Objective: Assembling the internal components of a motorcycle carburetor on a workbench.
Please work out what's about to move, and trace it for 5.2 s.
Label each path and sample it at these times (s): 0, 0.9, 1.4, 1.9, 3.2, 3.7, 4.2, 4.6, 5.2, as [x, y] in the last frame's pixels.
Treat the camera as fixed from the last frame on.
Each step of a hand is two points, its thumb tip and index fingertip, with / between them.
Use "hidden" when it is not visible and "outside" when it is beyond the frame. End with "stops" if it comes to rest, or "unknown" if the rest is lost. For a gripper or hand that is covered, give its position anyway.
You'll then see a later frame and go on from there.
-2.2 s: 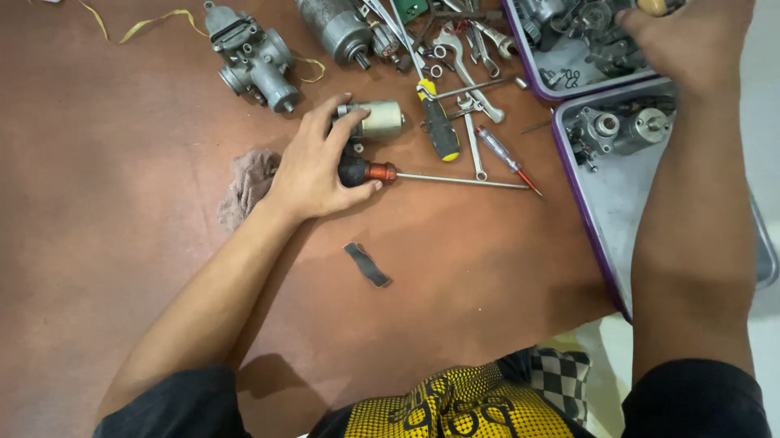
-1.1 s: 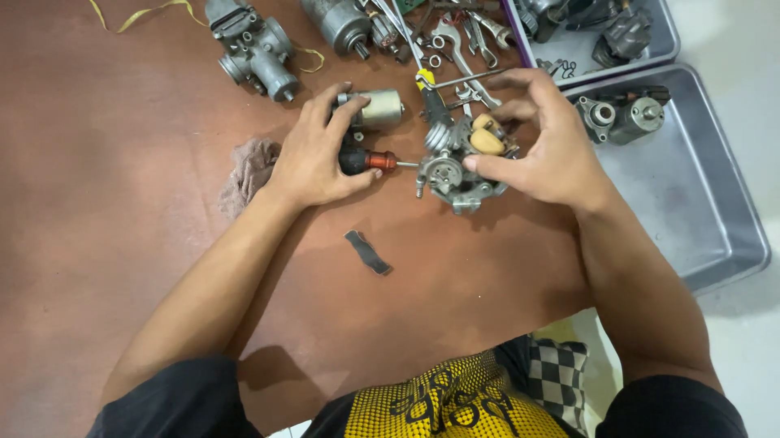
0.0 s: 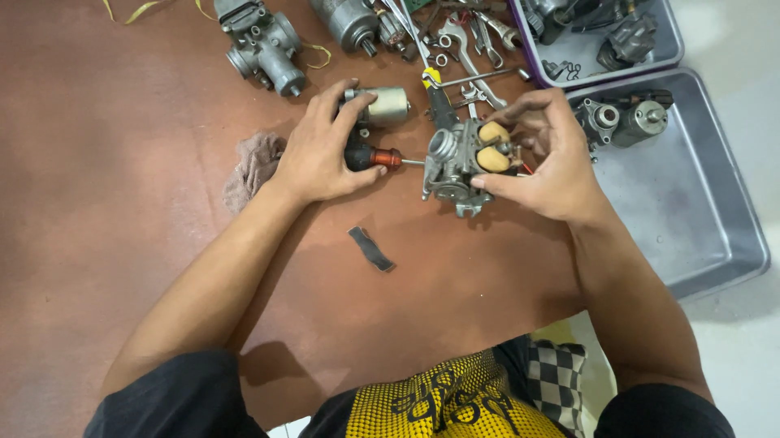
carburetor body with yellow floats: [472, 164] [443, 198] stops
gray metal float bowl cover: [633, 38] [633, 38] [633, 38] [633, 38] hidden hidden hidden [552, 57] [484, 118]
right hand: [482, 182]/[515, 111] [451, 221]/[456, 166] [449, 223]/[451, 139] [510, 153]/[522, 100] unknown

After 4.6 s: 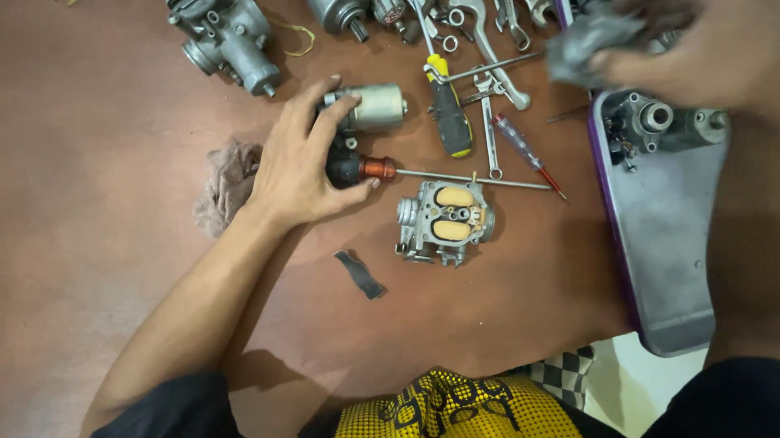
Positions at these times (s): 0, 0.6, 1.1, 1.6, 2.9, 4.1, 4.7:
gray metal float bowl cover: [590, 49] [496, 127] stops
dark round carburetor cap: [677, 30] [677, 30] [669, 35] [678, 24] hidden [687, 53] [687, 53]
small brass jet tube: [650, 59] [650, 59] [650, 59] [650, 59] [635, 64] hidden [548, 266]
right hand: [610, 59]/[613, 19] [507, 141]/[503, 107] [662, 57]/[687, 22] [678, 53]/[692, 28] [658, 61]/[631, 52] [527, 231]/[504, 202] [565, 199]/[569, 178]

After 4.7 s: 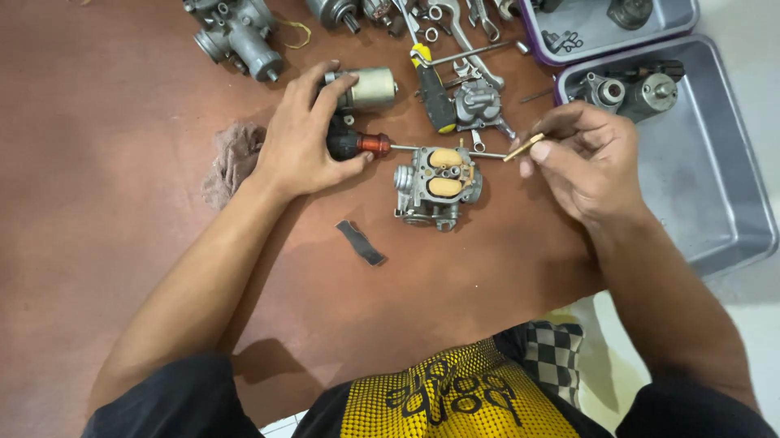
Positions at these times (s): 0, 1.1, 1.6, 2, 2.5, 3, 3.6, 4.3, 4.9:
small brass jet tube: [524, 147] [465, 159] [460, 165] [453, 169] stops
right hand: [540, 150]/[541, 129] [474, 166]/[473, 147] [474, 171]/[461, 154] [459, 173]/[456, 162] [459, 178]/[451, 155] stops

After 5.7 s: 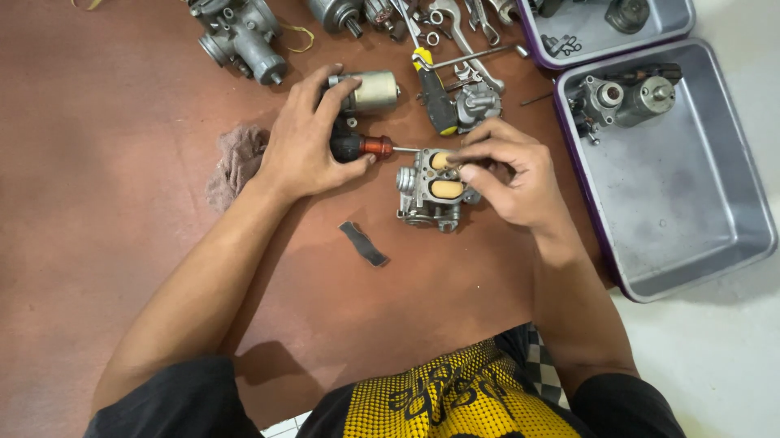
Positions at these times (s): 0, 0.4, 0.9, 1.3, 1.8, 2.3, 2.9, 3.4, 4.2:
left hand: [367, 158]/[355, 82] [366, 159]/[355, 82] [365, 158]/[356, 81] [369, 159]/[357, 81] [374, 146]/[343, 76] [367, 157]/[351, 103] [381, 182]/[379, 126] [379, 183]/[377, 140] [349, 131]/[342, 111]
right hand: [463, 174]/[453, 159] [477, 171]/[457, 153] [463, 174]/[456, 164] [520, 119]/[513, 101] [519, 132]/[517, 120] [528, 130]/[524, 115] [517, 94]/[518, 80] [514, 115]/[512, 105] [492, 167]/[487, 146]

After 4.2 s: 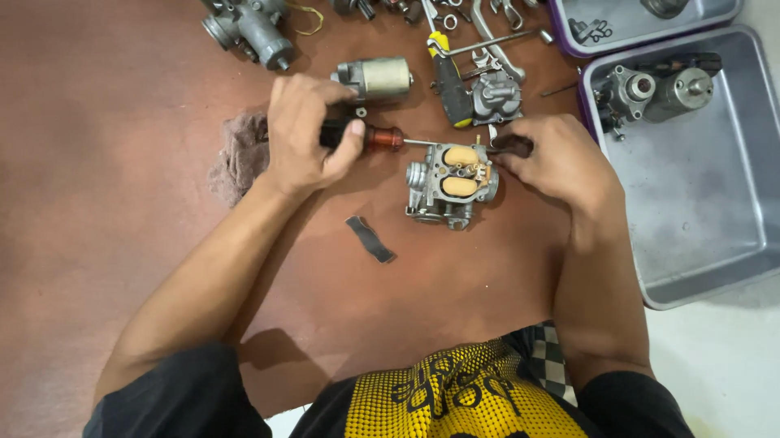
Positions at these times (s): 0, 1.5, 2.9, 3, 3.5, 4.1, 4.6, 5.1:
long screwdriver with black and red handle: [390, 139] [389, 142] [383, 124] stops
left hand: [360, 119]/[353, 98] [284, 65]/[291, 51] [291, 70]/[295, 55] [292, 71]/[297, 57] [300, 73]/[304, 57] [302, 75]/[303, 59] stops
right hand: [508, 161]/[504, 139] [515, 157]/[508, 145] [526, 122]/[526, 106] [526, 124]/[525, 106] [571, 63]/[574, 46] [518, 28]/[512, 14] [479, 22]/[463, 9] [491, 17]/outside

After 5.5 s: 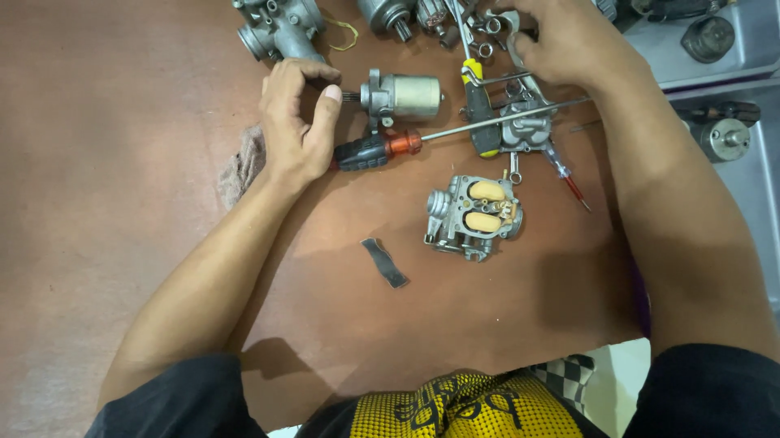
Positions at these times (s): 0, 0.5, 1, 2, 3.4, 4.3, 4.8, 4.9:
carburetor body with yellow floats: [474, 215] [474, 215] [474, 215] [474, 215] [452, 213] [404, 213] [429, 201] [439, 187]
small brass jet tube: [491, 207] [491, 207] [491, 207] [491, 207] [491, 207] [452, 196] [430, 189] [444, 181]
L-shaped metal socket wrench: [505, 79] [521, 74] [520, 85] hidden [552, 92] stops
left hand: [334, 96]/[336, 77] [335, 95]/[336, 76] [333, 95]/[336, 77] [321, 90]/[316, 59] [372, 167]/[377, 111] [418, 194]/[428, 137] [432, 252]/[463, 141] [440, 240]/[466, 119]
right hand: [525, 42]/[498, 8] [556, 84]/[549, 63] [555, 89]/[549, 75] [471, 80]/[479, 65] [450, 231]/[449, 167] [430, 242]/[431, 145] [426, 240]/[440, 156] [427, 229]/[453, 133]

